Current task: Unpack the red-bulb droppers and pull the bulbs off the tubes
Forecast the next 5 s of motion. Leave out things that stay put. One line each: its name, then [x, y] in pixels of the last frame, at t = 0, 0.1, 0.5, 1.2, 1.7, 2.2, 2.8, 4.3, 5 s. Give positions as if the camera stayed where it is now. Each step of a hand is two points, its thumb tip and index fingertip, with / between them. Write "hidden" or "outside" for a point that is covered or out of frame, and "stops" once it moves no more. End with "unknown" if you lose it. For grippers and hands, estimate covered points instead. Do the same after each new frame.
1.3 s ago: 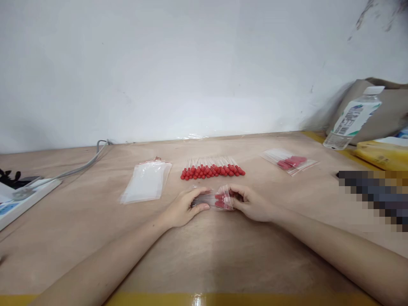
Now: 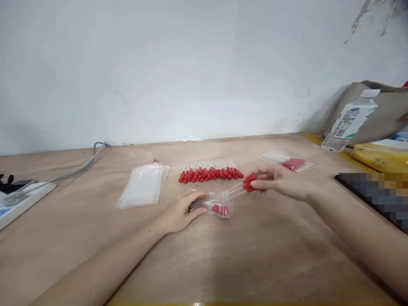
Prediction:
bunch of red-bulb droppers: [245, 185] [263, 171] [247, 160] [245, 172] [247, 173] [248, 169] [248, 173] stops
bunch of red-bulb droppers: [216, 208] [217, 209] [216, 209] [216, 209] [216, 208] [216, 208] [216, 209] [232, 200] [269, 162]
left hand: [207, 210]/[210, 196] [207, 210]/[210, 196] [207, 210]/[210, 196] [207, 209]/[210, 196] [207, 209]/[210, 196] [207, 209]/[210, 196] [207, 211]/[210, 196] [207, 215]/[216, 198] [210, 225]/[222, 207]
right hand: [252, 186]/[248, 182] [268, 168]/[263, 165] [250, 164]/[243, 159] [241, 178]/[240, 162] [242, 175]/[242, 167] [247, 168]/[246, 171] [250, 169]/[248, 167] [236, 205]/[238, 200] [280, 161]/[277, 158]

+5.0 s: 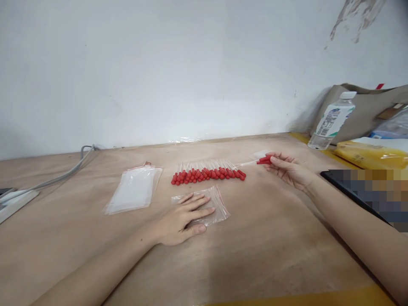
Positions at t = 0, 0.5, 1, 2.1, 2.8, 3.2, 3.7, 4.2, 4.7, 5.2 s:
clear zip bag: [209, 207] [209, 206] [209, 206] [152, 175] [133, 189] stops
clear zip bag: [277, 163] [277, 163] [277, 163] [263, 141] [199, 211] [198, 211] [190, 215] [192, 212] [190, 213] [198, 212]
bunch of red-bulb droppers: [259, 162] [235, 166] [236, 170] [238, 173] hidden hidden hidden hidden hidden hidden
bunch of red-bulb droppers: hidden hidden hidden [270, 147] [202, 201] hidden hidden hidden [196, 206] [201, 206]
bunch of red-bulb droppers: hidden hidden hidden [272, 152] [205, 214] [205, 219] [200, 220] [199, 220] [196, 215] [200, 214]
left hand: [203, 227]/[215, 208] [203, 230]/[215, 209] [203, 228]/[214, 206] [144, 172]/[143, 166] [181, 195]/[184, 189] [211, 225]/[220, 203] [208, 207]/[213, 210] [208, 210]/[205, 214] [199, 198]/[208, 199] [193, 222]/[197, 202]
right hand: [269, 160]/[266, 158] [236, 170]/[232, 165] [238, 168]/[237, 161] [266, 149]/[264, 150] [222, 192]/[222, 195] [225, 208]/[222, 210] [220, 215]/[214, 217] [218, 210]/[219, 216] [219, 212]/[219, 217] [212, 221]/[213, 209]

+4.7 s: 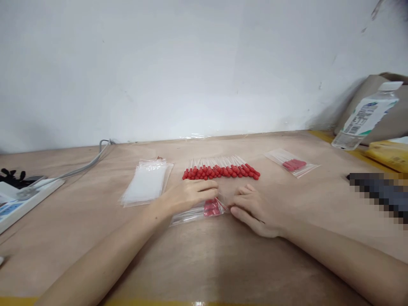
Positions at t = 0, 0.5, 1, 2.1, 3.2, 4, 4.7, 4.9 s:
clear zip bag: [201, 209] [209, 208] [213, 206] [216, 204] [215, 204] [216, 209] stops
bunch of red-bulb droppers: [208, 203] [213, 203] [219, 201] [238, 194] [249, 172] [253, 172] stops
bunch of red-bulb droppers: [208, 212] [211, 211] [216, 207] [216, 204] [215, 204] [219, 208] [229, 204] [231, 205]
left hand: [211, 195]/[220, 197] [204, 218]/[208, 199] [212, 213]/[214, 198] [208, 208]/[213, 199] [208, 208]/[213, 199] [212, 220]/[217, 198] stops
right hand: [232, 210]/[230, 215] [224, 219]/[225, 207] [228, 211]/[229, 203] [250, 193]/[248, 186] [245, 177]/[241, 177] [227, 218]/[230, 204] [242, 215]/[236, 202] [242, 216]/[234, 204]

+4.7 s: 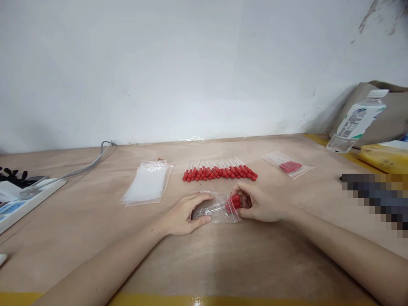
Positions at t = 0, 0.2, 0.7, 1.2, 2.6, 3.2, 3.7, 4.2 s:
clear zip bag: [217, 208] [217, 208] [216, 208] [217, 206] [213, 209] [208, 212] [201, 214] [152, 183]
clear zip bag: [289, 165] [289, 165] [289, 165] [289, 165] [289, 165] [289, 165] [282, 162] [272, 150]
bunch of red-bulb droppers: [228, 204] [230, 205] [234, 200] [246, 186] [249, 172] [249, 172] [249, 172] hidden
bunch of red-bulb droppers: [290, 165] [290, 165] [290, 165] [290, 165] [290, 165] [287, 165] [285, 165] [279, 153]
left hand: [211, 219]/[216, 198] [211, 219]/[216, 198] [209, 219]/[215, 199] [210, 218]/[216, 199] [210, 222]/[216, 201] [206, 200]/[206, 195] [195, 196]/[191, 198] [144, 176]/[146, 178]
right hand: [240, 214]/[235, 201] [240, 215]/[232, 203] [239, 206]/[234, 196] [254, 183]/[248, 178] [237, 228]/[223, 218] [262, 173]/[262, 173] [288, 169]/[286, 171] [278, 158]/[275, 148]

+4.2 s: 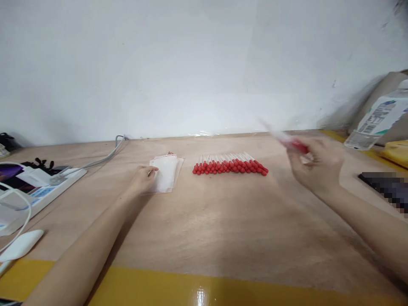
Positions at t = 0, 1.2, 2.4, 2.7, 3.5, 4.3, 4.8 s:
clear zip bag: [287, 141] [225, 202] [231, 197] [234, 196] [232, 196] [229, 193] [231, 192]
bunch of red-bulb droppers: [295, 144] [232, 208] [230, 195] [231, 196] [242, 192] [272, 175] [269, 157]
bunch of red-bulb droppers: [294, 147] [228, 213] [226, 205] [227, 204] [229, 204] [231, 201] [232, 200]
left hand: [156, 168]/[158, 170] [236, 201]/[246, 198] [224, 211]/[229, 185] [223, 205]/[225, 185] [222, 205]/[225, 189] stops
right hand: [292, 151]/[289, 141] [244, 213]/[244, 212] [239, 197]/[236, 198] [237, 194]/[239, 200] [241, 198]/[237, 193] [278, 176]/[275, 172] [266, 159]/[263, 158]

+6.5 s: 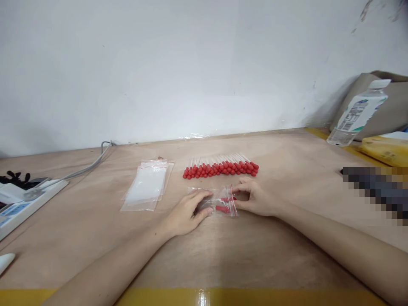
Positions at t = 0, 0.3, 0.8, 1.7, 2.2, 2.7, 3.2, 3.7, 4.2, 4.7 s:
clear zip bag: [215, 201] [214, 204] [214, 202] [218, 201] [217, 201] [212, 200] [206, 204] [178, 164] [153, 182] [149, 181]
bunch of red-bulb droppers: [221, 204] [224, 205] [227, 198] [248, 154] [245, 163] stops
left hand: [212, 209]/[216, 194] [212, 208]/[216, 194] [212, 209]/[216, 193] [213, 216]/[221, 198] [213, 217]/[221, 198] [212, 215]/[215, 192] [200, 190]/[198, 189] [163, 168]/[159, 167] [148, 177]/[149, 173] [164, 173]/[161, 166]
right hand: [230, 204]/[228, 199] [227, 217]/[227, 210] [229, 206]/[227, 199] [256, 158]/[247, 155] [246, 167]/[241, 159] [228, 222]/[213, 207] [233, 221]/[218, 213] [235, 192]/[225, 183] [233, 195]/[227, 192] [232, 195]/[225, 191]

